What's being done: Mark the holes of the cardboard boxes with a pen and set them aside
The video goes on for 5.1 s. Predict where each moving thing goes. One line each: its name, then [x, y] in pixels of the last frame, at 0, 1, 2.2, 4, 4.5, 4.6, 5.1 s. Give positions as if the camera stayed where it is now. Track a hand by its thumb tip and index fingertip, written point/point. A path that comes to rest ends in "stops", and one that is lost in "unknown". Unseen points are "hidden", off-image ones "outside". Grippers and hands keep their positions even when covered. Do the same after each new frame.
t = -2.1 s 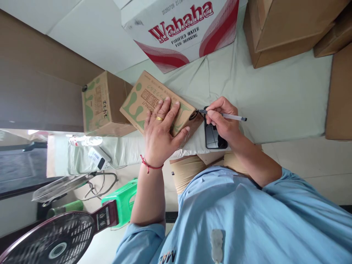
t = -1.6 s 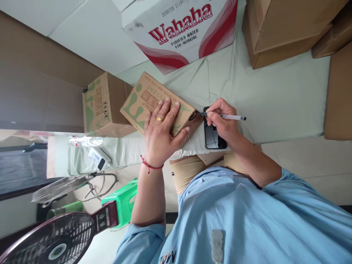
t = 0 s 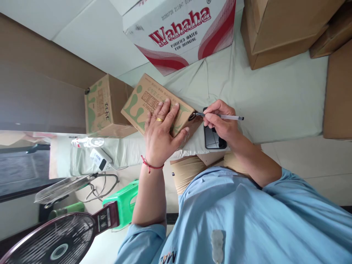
pen with black cap: [220, 117] [229, 115] [252, 117] [252, 117] hidden hidden hidden
black smartphone: [214, 132] [214, 132] [214, 128] [205, 128] [161, 154] [162, 150] [69, 120]
green-printed coconut cardboard box: [160, 112] [160, 113] [157, 118] [164, 125] [214, 89] [210, 89] [180, 90]
left hand: [187, 129]/[178, 104] [187, 128]/[178, 104] [180, 147]/[159, 130] [137, 137]/[133, 138] [173, 144]/[187, 132] unknown
right hand: [205, 114]/[204, 115] [214, 109]/[213, 110] [209, 152]/[203, 146] [206, 157]/[201, 132] [221, 192]/[186, 124] [221, 194]/[185, 117] [149, 189]/[119, 98]

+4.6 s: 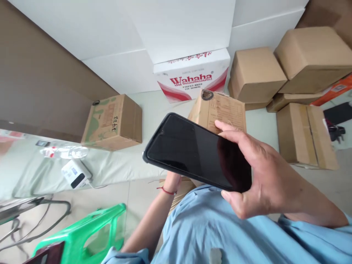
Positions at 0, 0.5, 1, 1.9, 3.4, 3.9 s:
black smartphone: [198, 153] [172, 132] [186, 118] [221, 133] [207, 177] [234, 173]
green-printed coconut cardboard box: [211, 121] [199, 120] [180, 141] [197, 148] [230, 148] [199, 143]
right hand: [226, 186]/[211, 136] [189, 175]/[178, 122] [181, 154]/[197, 107] [202, 173]/[231, 127] [191, 206]/[232, 180] [208, 213]/[257, 173]

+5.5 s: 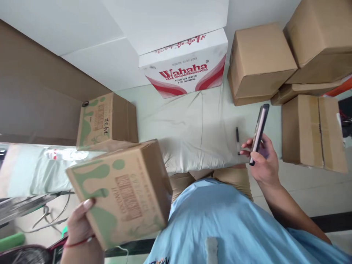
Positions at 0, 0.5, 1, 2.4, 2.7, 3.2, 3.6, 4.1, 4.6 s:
small plain cardboard box: [262, 61] [262, 61] [262, 61] [261, 54] [264, 80] [254, 93] [232, 109] [191, 141] [192, 140]
right hand: [249, 151]/[256, 134] [249, 145]/[257, 130] [247, 145]/[267, 133] [231, 112]/[234, 94] [281, 87]/[302, 66] [262, 108]/[260, 102] [237, 133]/[235, 121] [217, 148]/[219, 136] [224, 150]/[219, 136]

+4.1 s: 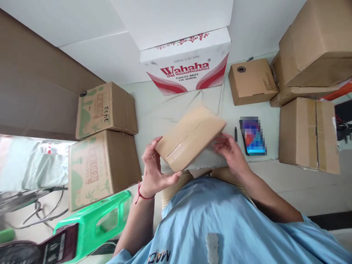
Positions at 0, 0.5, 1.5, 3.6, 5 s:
pen with black cap: [236, 135] [236, 135] [236, 135] [236, 135] [234, 123]
small plain cardboard box: [190, 139] [191, 138] [190, 138] [182, 150] [212, 144]
left hand: [181, 171]/[156, 140] [164, 163]/[160, 143] [170, 163]/[155, 147] [144, 152]/[150, 138] [209, 183]/[196, 145]
right hand: [216, 147]/[218, 135] [222, 149]/[218, 135] [232, 143]/[222, 139] [217, 175]/[203, 169] [237, 120]/[232, 114]

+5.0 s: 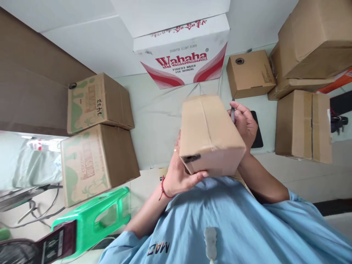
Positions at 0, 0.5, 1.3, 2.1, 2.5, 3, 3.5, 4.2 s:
pen with black cap: [233, 114] [243, 116] [194, 104] [199, 100] [194, 102] [205, 103] [246, 118] [269, 126]
small plain cardboard box: [210, 136] [199, 142] [208, 133] [206, 131] [206, 131] [206, 130] [203, 125] [200, 125]
left hand: [207, 175]/[194, 137] [192, 163]/[181, 145] [212, 162]/[197, 136] [212, 160]/[195, 135] [213, 160]/[195, 135] [212, 160]/[195, 135] [206, 158]/[192, 133] [203, 157]/[190, 133]
right hand: [236, 111]/[230, 105] [250, 103]/[244, 115] [188, 115]/[190, 115] [190, 105]/[193, 106] [187, 108]/[189, 108] [194, 109]/[195, 110] unknown

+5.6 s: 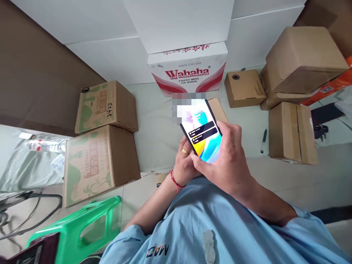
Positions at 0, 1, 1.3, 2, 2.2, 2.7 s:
black smartphone: [200, 131] [233, 137] stops
small plain cardboard box: hidden [163, 132] [165, 128] [156, 111] [150, 110] [138, 106]
right hand: [197, 152]/[212, 122] [229, 148]/[241, 136] stops

